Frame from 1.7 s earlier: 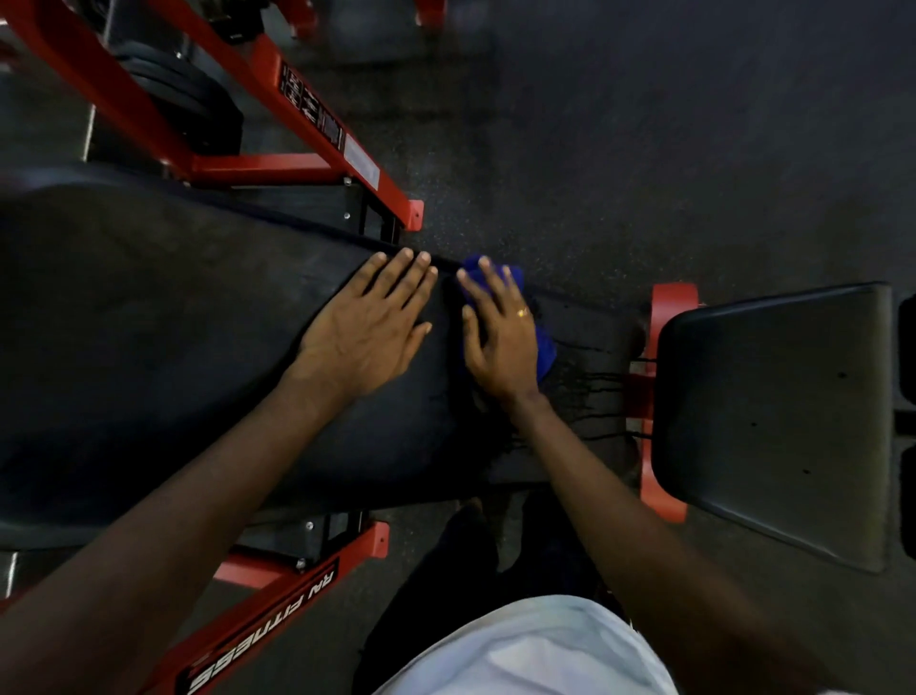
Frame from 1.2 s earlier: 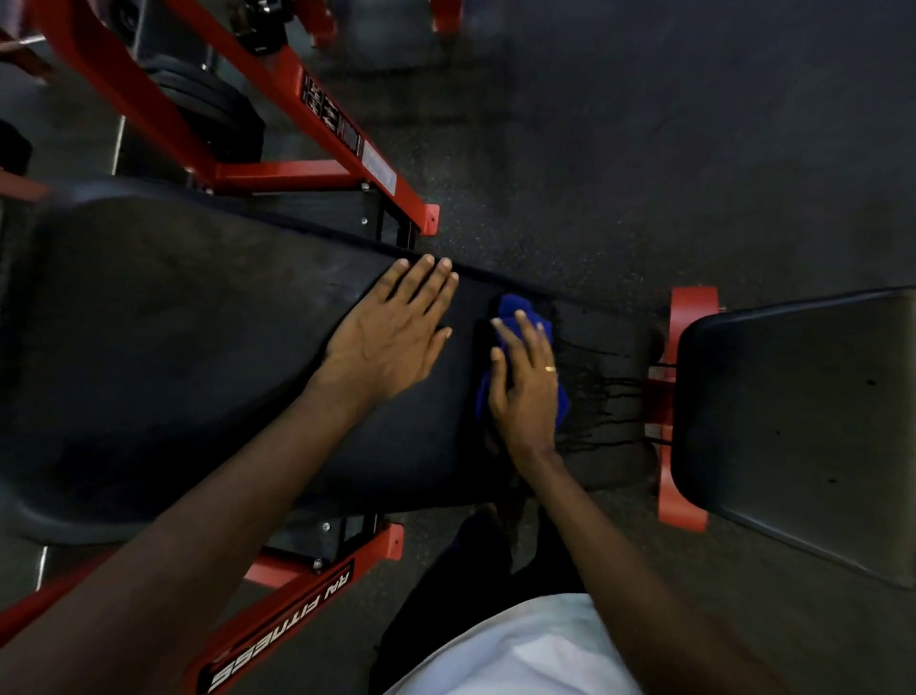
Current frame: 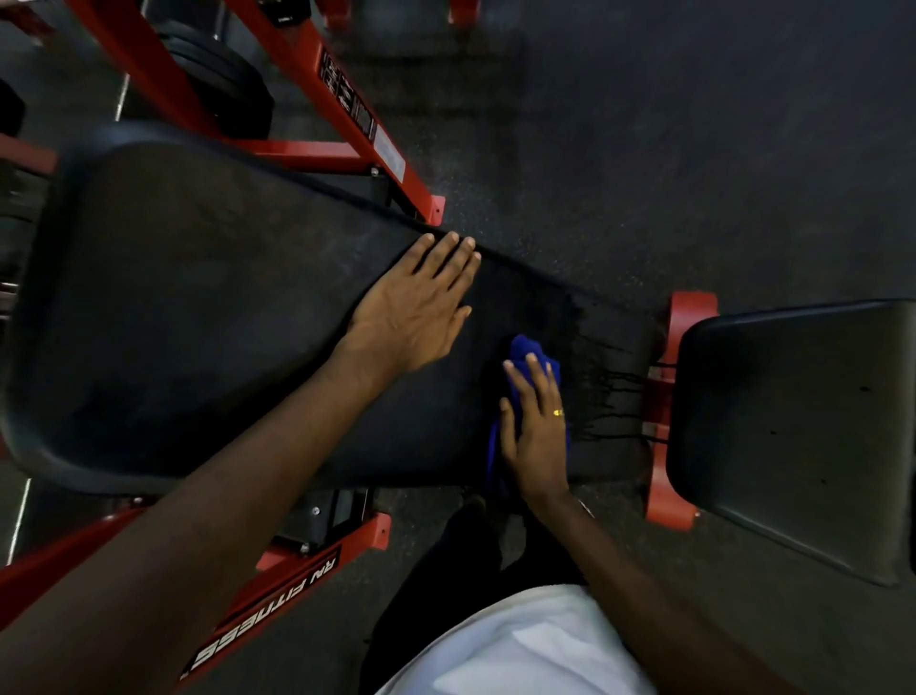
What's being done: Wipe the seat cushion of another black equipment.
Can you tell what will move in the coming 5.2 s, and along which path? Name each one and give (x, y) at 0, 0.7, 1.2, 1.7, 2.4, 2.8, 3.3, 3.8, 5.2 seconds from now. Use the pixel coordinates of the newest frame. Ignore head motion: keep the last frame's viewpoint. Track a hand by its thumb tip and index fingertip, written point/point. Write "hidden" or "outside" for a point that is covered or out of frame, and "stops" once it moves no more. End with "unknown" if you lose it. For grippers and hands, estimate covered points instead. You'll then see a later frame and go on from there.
blue cleaning cloth: (530, 394) (562, 327) (563, 300) (574, 300) (592, 334) (562, 349) (577, 321) (583, 316) (547, 279)
left hand: (469, 300)/(474, 242) (469, 301)/(474, 242) (468, 300)/(474, 240) (470, 301)/(477, 241) (499, 314)/(503, 255) (499, 310)/(504, 252) (500, 311)/(506, 252) (503, 313)/(512, 256) (499, 327)/(498, 281)
right hand: (516, 391)/(521, 358) (554, 290)/(562, 278) (555, 264)/(556, 262) (566, 273)/(568, 259) (584, 309)/(592, 294) (536, 329)/(544, 300) (530, 312)/(536, 280) (557, 292)/(563, 278) (514, 250)/(513, 246)

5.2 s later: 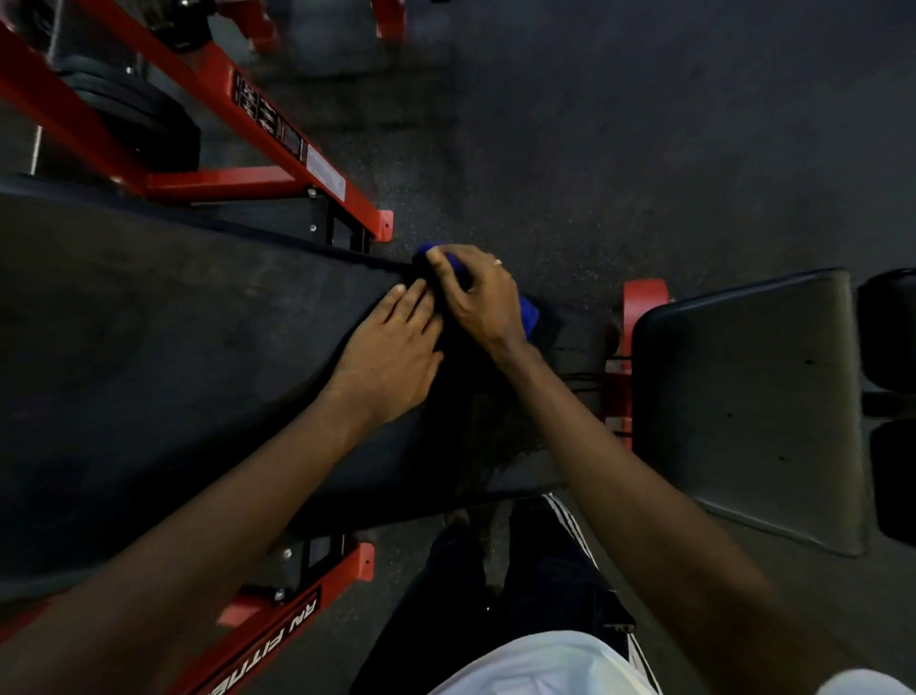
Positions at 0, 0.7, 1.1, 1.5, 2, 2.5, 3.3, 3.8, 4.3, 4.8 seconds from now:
blue cleaning cloth: (478, 289) (382, 255) (458, 291) (467, 350) (494, 331) (529, 394) (496, 437) (537, 411) (516, 423) (523, 430)
left hand: (431, 346)/(427, 297) (378, 370)/(370, 316) (379, 364)/(377, 295) (380, 363)/(376, 293) (382, 365)/(380, 295) (382, 363)/(378, 294) (386, 361)/(380, 293) (387, 365)/(383, 300) (445, 367)/(450, 309) (479, 372)/(484, 318)
right hand: (438, 264)/(439, 259) (333, 255)/(326, 230) (410, 259)/(414, 243) (430, 361)/(431, 324) (466, 311)/(473, 286) (511, 375)/(521, 358) (468, 412)/(483, 387) (529, 389)/(540, 372) (497, 411)/(506, 383) (492, 418)/(498, 387)

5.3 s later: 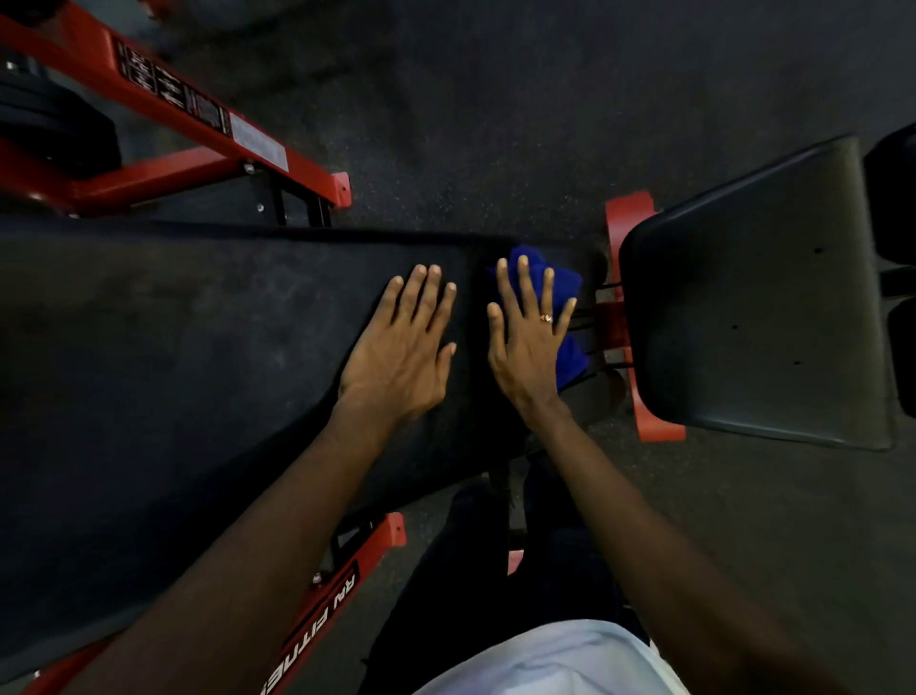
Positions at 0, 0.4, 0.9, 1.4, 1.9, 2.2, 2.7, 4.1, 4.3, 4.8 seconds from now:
blue cleaning cloth: (550, 312) (546, 296) (557, 278) (555, 276) (542, 295) (570, 276) (566, 271) (582, 261) (581, 275) (594, 294)
left hand: (452, 337)/(445, 272) (451, 331)/(443, 270) (471, 292)/(464, 232) (472, 291)/(464, 232) (473, 290)/(465, 231) (472, 289)/(465, 230) (473, 290)/(466, 231) (529, 287)/(532, 242) stops
right hand: (492, 306)/(506, 266) (504, 269)/(510, 248) (525, 245)/(527, 230) (527, 249)/(529, 232) (510, 277)/(514, 254) (541, 245)/(543, 236) (539, 236)/(542, 232) (552, 228)/(546, 229) (555, 261)/(554, 248) (564, 273)/(569, 253)

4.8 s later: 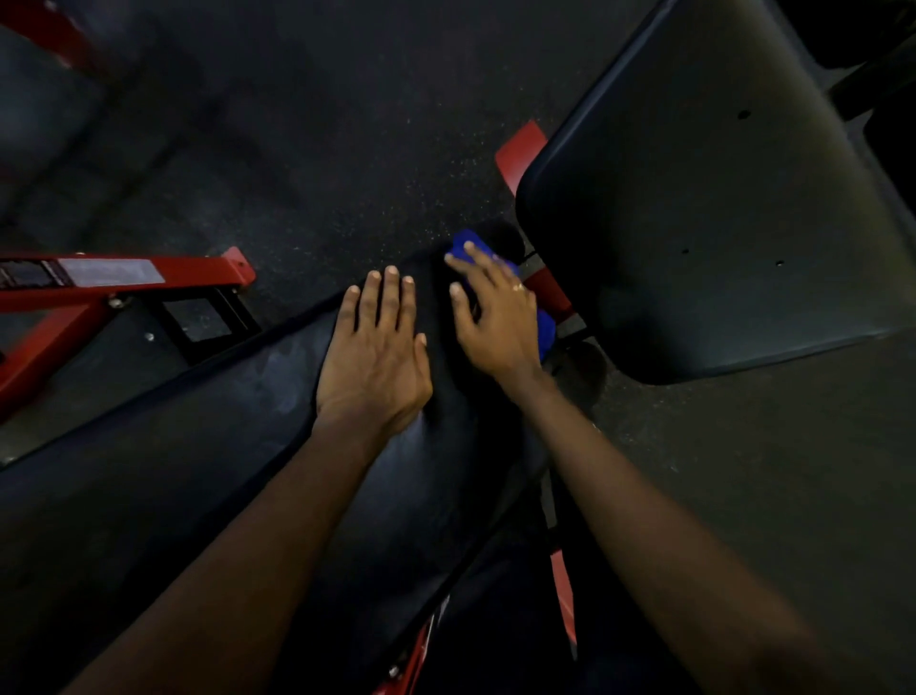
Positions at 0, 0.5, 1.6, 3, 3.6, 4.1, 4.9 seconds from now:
blue cleaning cloth: (502, 292) (532, 358) (575, 407) (514, 288) (544, 378) (588, 379) (495, 258)
left hand: (419, 331)/(400, 272) (419, 331)/(396, 273) (419, 330)/(398, 275) (461, 357)/(463, 309) stops
right hand: (455, 287)/(452, 257) (482, 353)/(484, 324) (533, 392)/(538, 364) (467, 270)/(460, 251) (498, 391)/(497, 351) (559, 351)/(562, 336) (450, 244)/(453, 219)

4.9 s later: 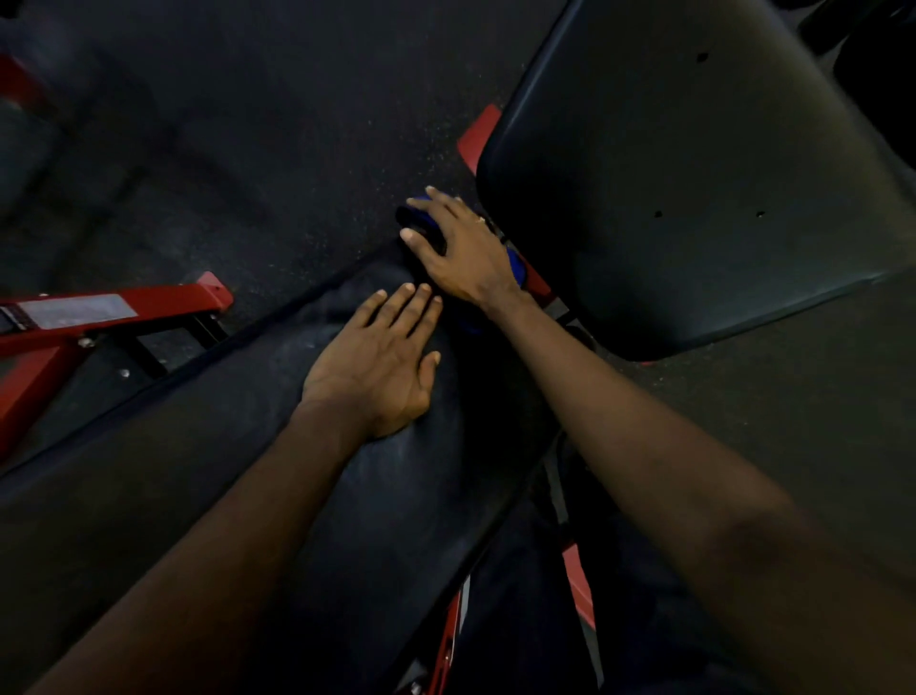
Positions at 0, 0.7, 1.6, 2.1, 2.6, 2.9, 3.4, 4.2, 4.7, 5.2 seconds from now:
blue cleaning cloth: (462, 244) (506, 323) (375, 437) (333, 348) (381, 308) (361, 304) (342, 400) (360, 498) outside outside
left hand: (436, 351)/(434, 294) (417, 353)/(403, 298) (242, 417)/(185, 348) (239, 417)/(181, 348) (239, 415)/(177, 346) (238, 418)/(179, 349) (240, 414)/(178, 345) (68, 581)/outside outside outside
right hand: (412, 234)/(412, 208) (451, 313)/(451, 285) (306, 462)/(286, 409) (244, 358)/(246, 325) (296, 303)/(308, 283) (313, 314)/(303, 283) (294, 433)/(276, 386) (314, 525)/(275, 479) outside outside

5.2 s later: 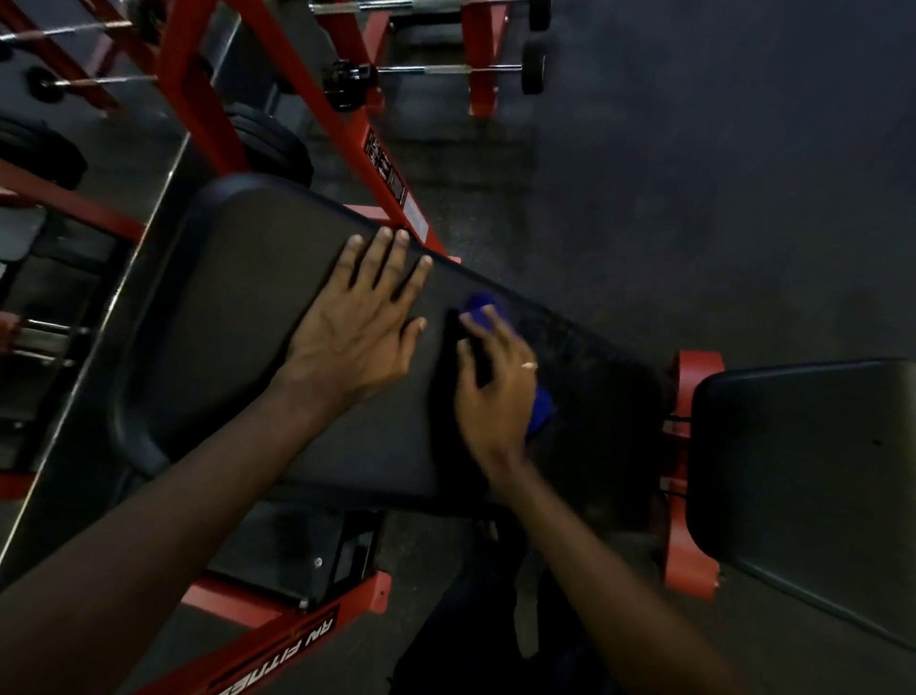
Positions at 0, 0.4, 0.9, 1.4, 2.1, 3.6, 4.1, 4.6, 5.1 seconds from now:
blue cleaning cloth: (504, 364) (578, 367) (600, 375) (574, 376) (613, 390) (619, 400) (594, 407) (605, 377) (618, 422)
left hand: (420, 310)/(421, 247) (421, 313)/(421, 245) (502, 355)/(507, 298) (514, 363)/(512, 305) (515, 366)/(518, 307) (546, 376)/(543, 327) stops
right hand: (454, 357)/(459, 325) (557, 342)/(567, 328) (589, 345)/(599, 334) (556, 362)/(561, 334) (607, 375)/(613, 362) (589, 406)/(617, 371) (567, 415)/(578, 377) (575, 367)/(585, 349) (606, 405)/(618, 392)

